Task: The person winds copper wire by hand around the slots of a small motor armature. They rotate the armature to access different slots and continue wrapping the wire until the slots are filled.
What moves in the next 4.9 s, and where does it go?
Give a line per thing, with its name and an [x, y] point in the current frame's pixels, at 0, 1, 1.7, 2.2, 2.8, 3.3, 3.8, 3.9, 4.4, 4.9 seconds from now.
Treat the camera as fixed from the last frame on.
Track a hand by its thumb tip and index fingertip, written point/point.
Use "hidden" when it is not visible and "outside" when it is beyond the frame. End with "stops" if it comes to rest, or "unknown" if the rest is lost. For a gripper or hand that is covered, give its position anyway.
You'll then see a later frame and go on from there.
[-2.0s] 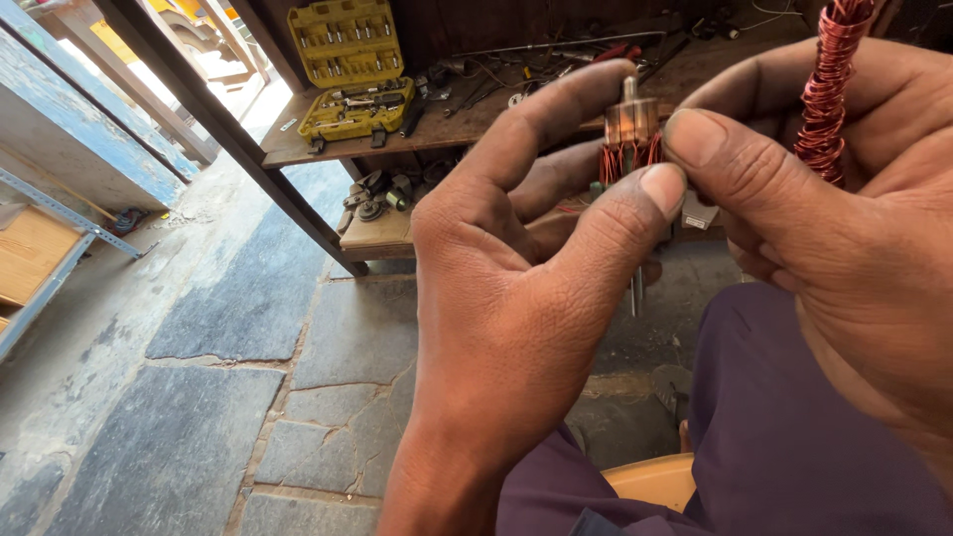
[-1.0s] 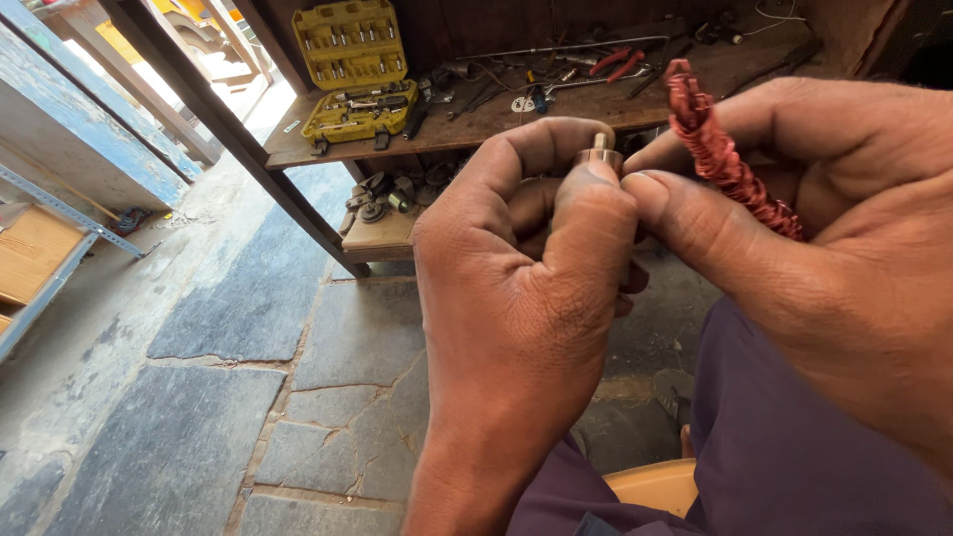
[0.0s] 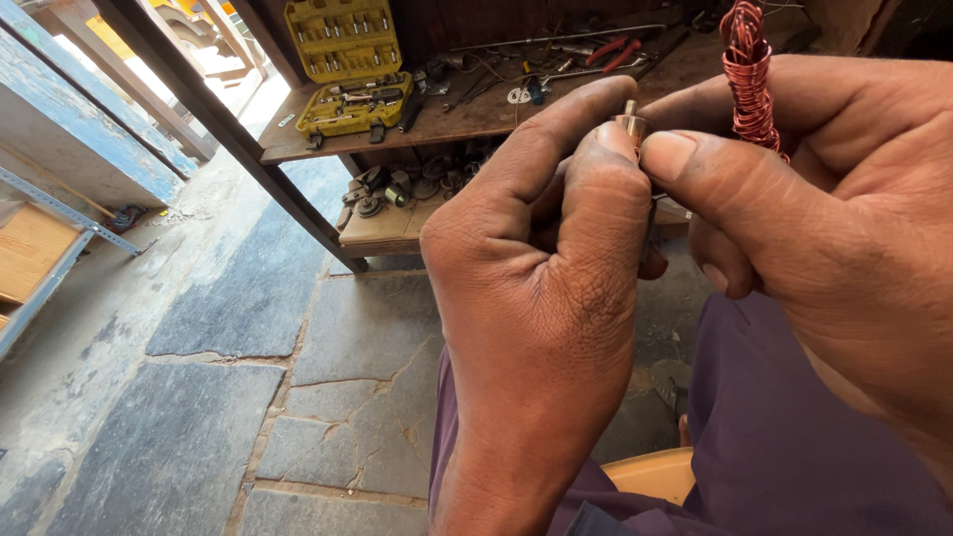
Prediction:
small motor armature: [619, 186] [620, 180] [618, 184] [605, 196] [686, 231] [648, 241] [590, 209] [583, 210] [565, 207] [559, 208]
bundle of copper wire: [755, 127] [772, 97] [769, 97] [707, 114] [785, 63] [763, 88] [681, 135] [670, 136] [652, 165] [650, 185]
left hand: [624, 136]/[627, 80] [633, 138]/[630, 78] [611, 134]/[627, 83] [556, 122]/[611, 80] [660, 151]/[717, 139] [626, 177]/[692, 165] [573, 173]/[609, 151] [564, 162]/[592, 130] [456, 108]/[603, 182] [565, 160]/[572, 136]
right hand: [676, 146]/[639, 128] [700, 134]/[649, 130] [688, 151]/[640, 136] [709, 121]/[655, 119] [700, 85]/[720, 65] [674, 128]/[711, 96] [652, 172]/[671, 117] [640, 181]/[659, 119] [607, 228]/[612, 153] [604, 258]/[606, 165]

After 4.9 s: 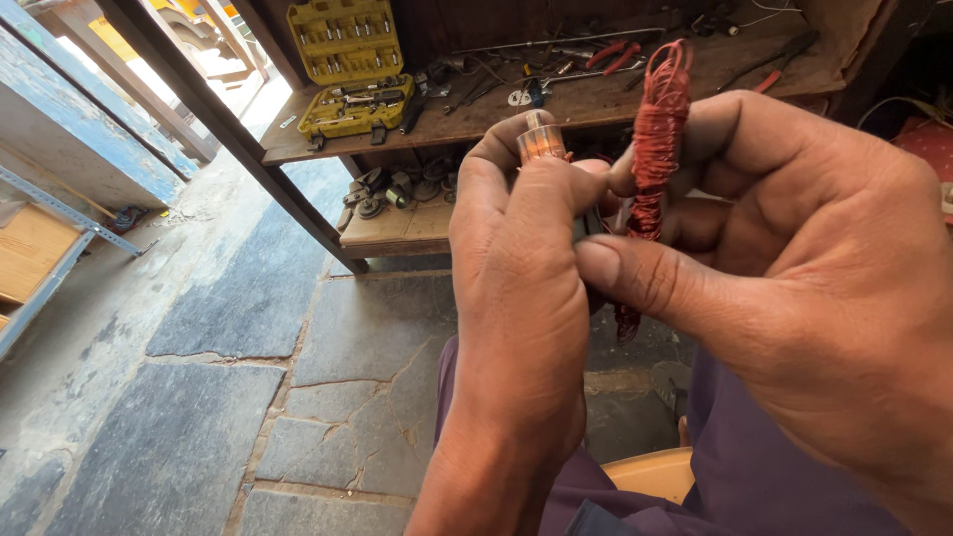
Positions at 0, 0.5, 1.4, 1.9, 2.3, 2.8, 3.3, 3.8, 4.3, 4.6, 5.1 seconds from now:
small motor armature: [560, 208] [531, 192] [544, 139] [573, 136] [602, 149] [669, 153] [686, 165] [658, 135] [627, 141] [597, 155] [592, 139]
bundle of copper wire: [649, 186] [669, 238] [820, 145] [841, 141] [893, 52] [897, 61] [880, 49] [825, 38] [715, 69] [678, 103] [685, 122]
left hand: [566, 162]/[573, 139] [529, 151]/[532, 157] [591, 163]/[535, 77] [577, 143]/[549, 66] [622, 174]/[594, 84] [667, 197]/[655, 107] [694, 212]/[678, 114] [648, 203]/[628, 118] [652, 184]/[597, 56] [593, 190]/[622, 90] [561, 130]/[571, 52]
right hand: [604, 258]/[606, 166] [581, 283]/[606, 255] [703, 181]/[755, 162] [779, 72]/[820, 130] [734, 86]/[726, 91] [738, 75]/[748, 101] [759, 58]/[760, 94] [764, 87]/[726, 85] [686, 118]/[673, 84] [648, 158]/[637, 118] [654, 163]/[651, 138]

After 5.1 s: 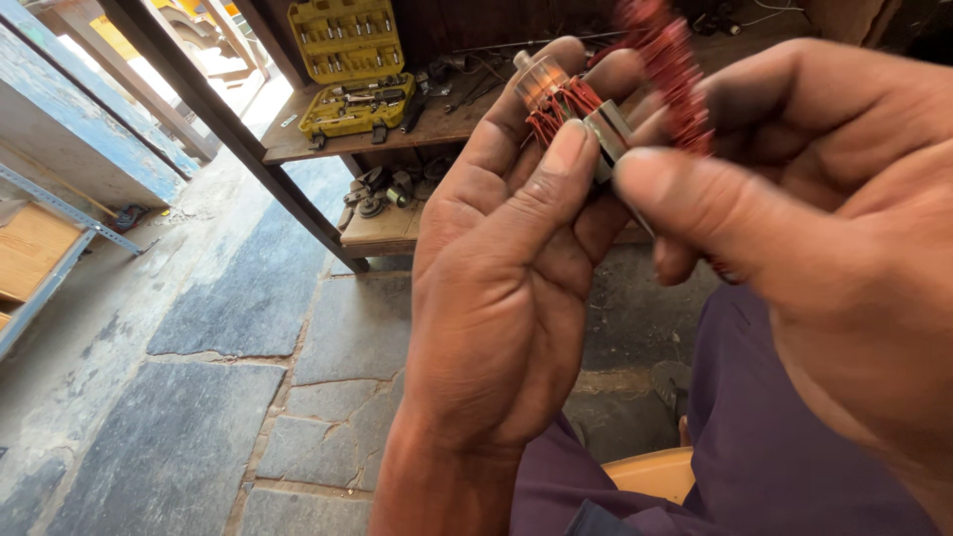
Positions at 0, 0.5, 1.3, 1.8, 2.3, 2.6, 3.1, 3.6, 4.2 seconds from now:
small motor armature: [591, 137] [598, 142] [584, 133] [570, 135] [549, 137] [547, 141] [596, 153] [646, 162] [645, 200]
bundle of copper wire: [685, 119] [684, 132] [673, 132] [683, 146] [708, 138] [710, 150] [749, 72] [750, 62] [766, 74]
left hand: [559, 127]/[570, 49] [545, 130]/[578, 60] [589, 153]/[559, 65] [591, 157]/[549, 73] [576, 156]/[531, 65] [575, 157]/[539, 62] [608, 165]/[599, 90] [653, 195]/[648, 92] [680, 195]/[616, 132]
right hand: [654, 161]/[650, 136] [640, 172]/[659, 144] [640, 172]/[647, 155] [651, 180]/[641, 158] [644, 198]/[653, 169] [654, 199]/[664, 168] [681, 106]/[696, 108] [708, 97]/[714, 72] [700, 101]/[725, 64]

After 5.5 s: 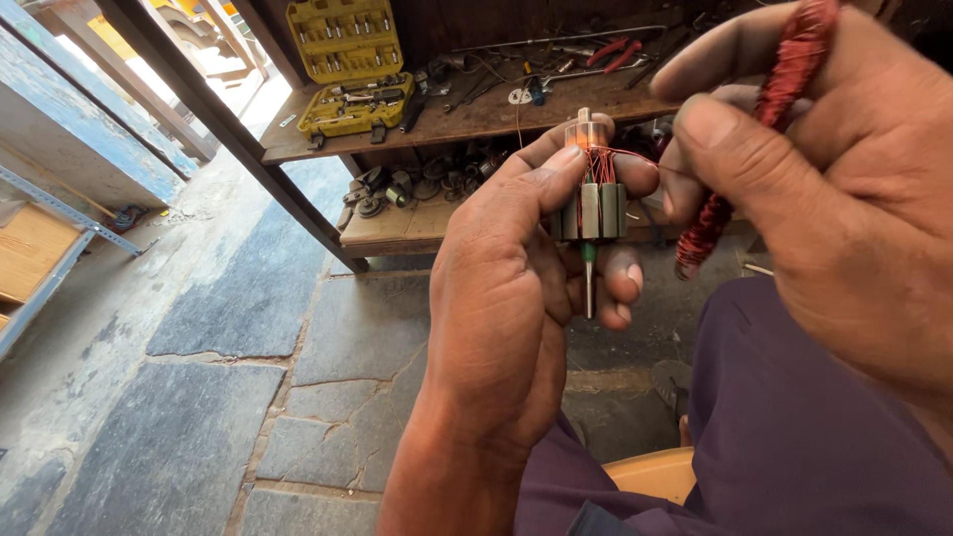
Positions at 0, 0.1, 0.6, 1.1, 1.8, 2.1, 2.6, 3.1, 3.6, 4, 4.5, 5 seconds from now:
small motor armature: [588, 208] [588, 209] [579, 208] [577, 205] [566, 201] [543, 205] [557, 201] [558, 206] [568, 176] [600, 171] [619, 185] [644, 192]
bundle of copper wire: [762, 131] [726, 143] [676, 170] [649, 203] [616, 261] [644, 255] [642, 197] [616, 195] [641, 181] [740, 131] [774, 83] [752, 78]
left hand: [549, 148]/[611, 122] [543, 155]/[612, 128] [545, 157]/[592, 137] [527, 155]/[585, 109] [533, 165]/[578, 109] [504, 165]/[542, 132] [508, 160]/[562, 135] [505, 164]/[543, 154] [560, 174]/[551, 124] [597, 181]/[599, 110] [620, 200]/[623, 124] [651, 206]/[658, 126]
right hand: [694, 113]/[670, 98] [654, 147]/[645, 137] [628, 192]/[623, 166] [611, 229]/[612, 178] [596, 287]/[601, 239] [592, 289]/[611, 248] [604, 254]/[606, 213] [601, 243]/[591, 210] [636, 212]/[602, 185] [721, 114]/[696, 127] [709, 140]/[729, 103] [703, 122]/[731, 85]

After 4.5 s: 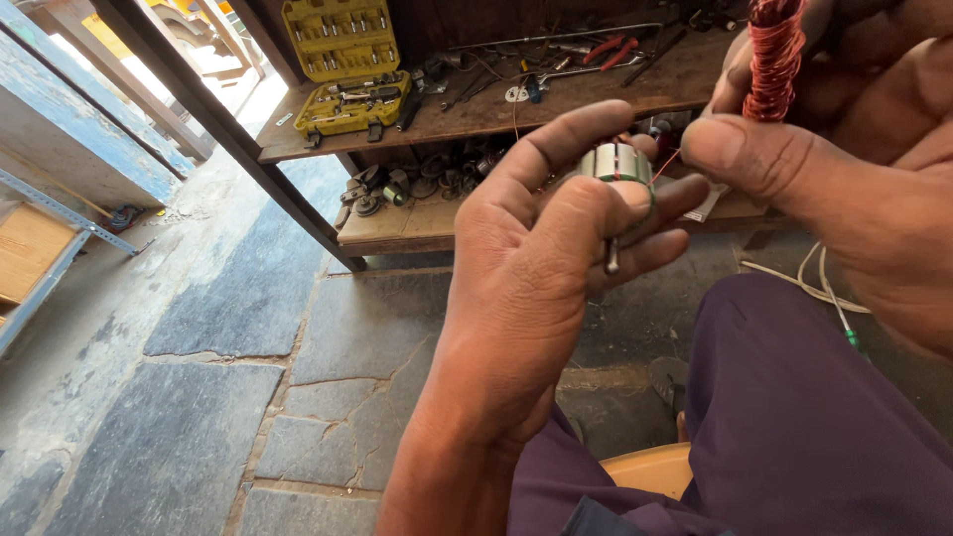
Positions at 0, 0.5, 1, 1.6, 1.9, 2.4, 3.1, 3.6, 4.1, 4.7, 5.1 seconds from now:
small motor armature: [616, 179] [641, 185] [634, 196] [612, 209] [618, 209] [601, 241] [600, 247] [555, 226] stops
bundle of copper wire: [771, 74] [750, 69] [739, 89] [760, 106] [749, 112] [782, 89] [770, 102] [657, 147] [620, 182] [640, 173] [574, 201]
left hand: [616, 194]/[620, 117] [648, 198]/[656, 119] [626, 189]/[654, 108] [646, 195]/[639, 122] [636, 183]/[651, 139] [577, 173]/[660, 166] [581, 177]/[651, 159] [520, 160]/[596, 147] [522, 166]/[592, 157] [457, 121]/[583, 181] [519, 144]/[567, 154]
right hand: [706, 133]/[726, 96] [700, 115]/[729, 77] [701, 121]/[689, 68] [671, 130]/[703, 98] [681, 132]/[701, 130] [712, 117]/[733, 112] [666, 139]/[726, 128] [627, 186]/[603, 158] [611, 236]/[593, 199] [615, 224]/[597, 197] [571, 272]/[574, 222]

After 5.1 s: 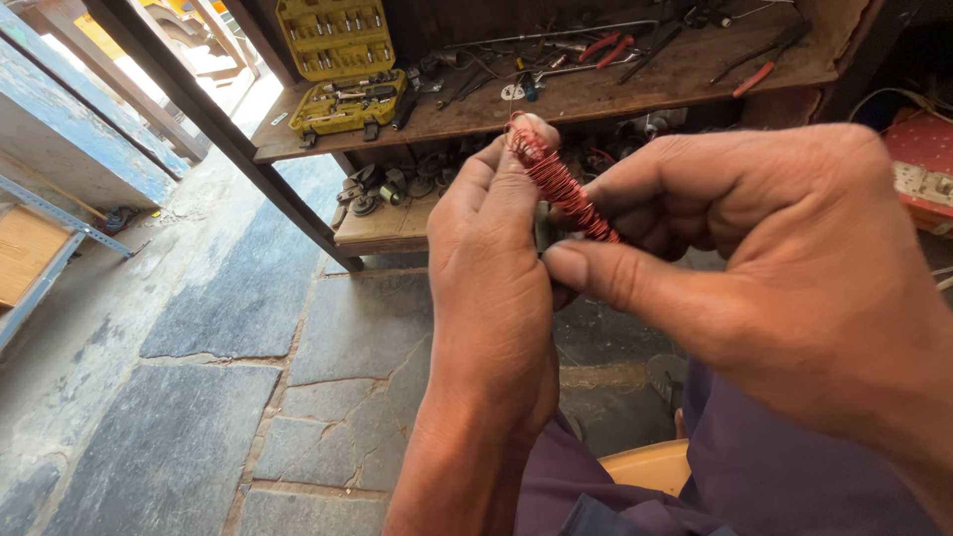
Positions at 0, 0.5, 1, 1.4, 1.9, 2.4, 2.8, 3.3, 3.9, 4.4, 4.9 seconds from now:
small motor armature: [548, 223] [511, 224] [543, 214] [579, 176] [580, 169] [549, 165] [544, 161] [526, 147] [403, 153] [365, 163] [424, 150]
bundle of copper wire: [569, 197] [554, 239] [614, 216] [644, 186] [649, 169] [701, 154] [736, 147] [744, 130] [820, 56] [928, 56] [932, 200]
left hand: [512, 139]/[561, 149] [445, 153]/[507, 157] [467, 135]/[529, 128] [612, 187]/[559, 90] [603, 182]/[558, 112] [581, 175]/[520, 94] [579, 163]/[511, 88] [546, 142]/[486, 91] [416, 155]/[369, 115] [371, 160]/[332, 132] [445, 154]/[392, 98]
right hand: [567, 269]/[569, 218] [558, 287]/[560, 247] [589, 253]/[582, 228] [627, 225]/[615, 191] [657, 200]/[631, 176] [646, 178]/[674, 152] [694, 144]/[763, 114] [762, 96]/[788, 80] [941, 40]/[856, 63] outside/[908, 1] [851, 30]/[794, 52]

